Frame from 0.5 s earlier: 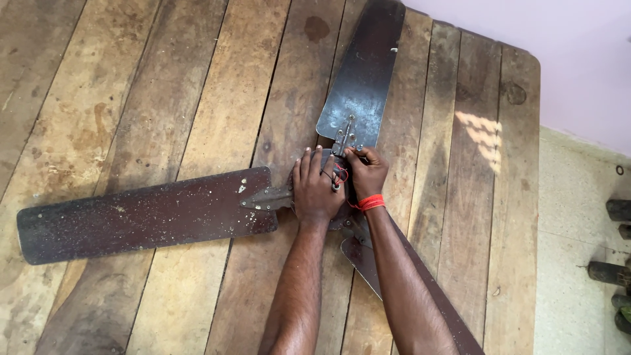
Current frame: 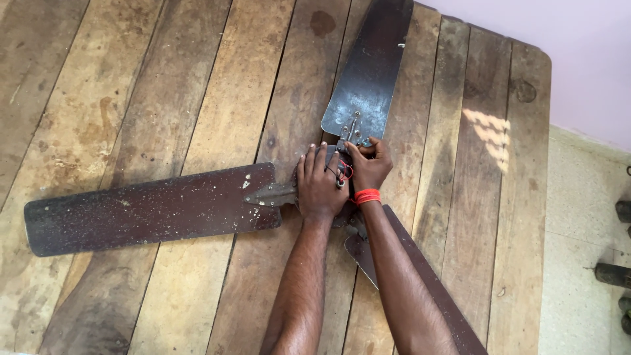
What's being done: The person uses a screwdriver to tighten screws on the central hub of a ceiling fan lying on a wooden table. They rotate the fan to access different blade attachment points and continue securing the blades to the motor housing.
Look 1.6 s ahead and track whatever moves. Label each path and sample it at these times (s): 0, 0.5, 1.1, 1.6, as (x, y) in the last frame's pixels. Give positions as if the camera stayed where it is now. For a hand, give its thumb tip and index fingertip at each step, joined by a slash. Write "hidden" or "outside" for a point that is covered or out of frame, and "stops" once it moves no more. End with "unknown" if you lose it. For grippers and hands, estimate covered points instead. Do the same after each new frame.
right hand: (349, 143)/(364, 139) (372, 140)/(391, 130) (363, 143)/(361, 152) (353, 149)/(356, 149)

